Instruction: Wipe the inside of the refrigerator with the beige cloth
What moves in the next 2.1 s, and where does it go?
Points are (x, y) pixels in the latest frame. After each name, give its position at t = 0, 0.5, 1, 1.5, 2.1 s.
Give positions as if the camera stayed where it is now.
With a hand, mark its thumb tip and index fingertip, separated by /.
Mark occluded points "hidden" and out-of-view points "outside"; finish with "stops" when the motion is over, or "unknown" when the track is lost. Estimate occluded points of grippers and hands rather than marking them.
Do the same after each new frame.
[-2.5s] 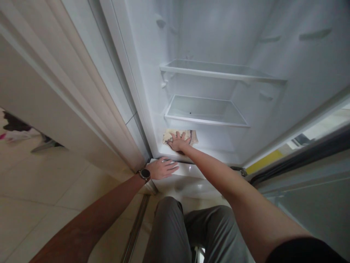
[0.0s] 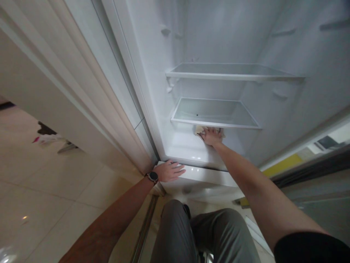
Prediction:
beige cloth: (209, 131) (219, 136) (187, 138) (230, 145) (226, 149)
right hand: (201, 133)/(204, 128) (206, 137)/(211, 132) (178, 144)/(179, 137) (222, 149)/(225, 143) (214, 153)/(217, 146)

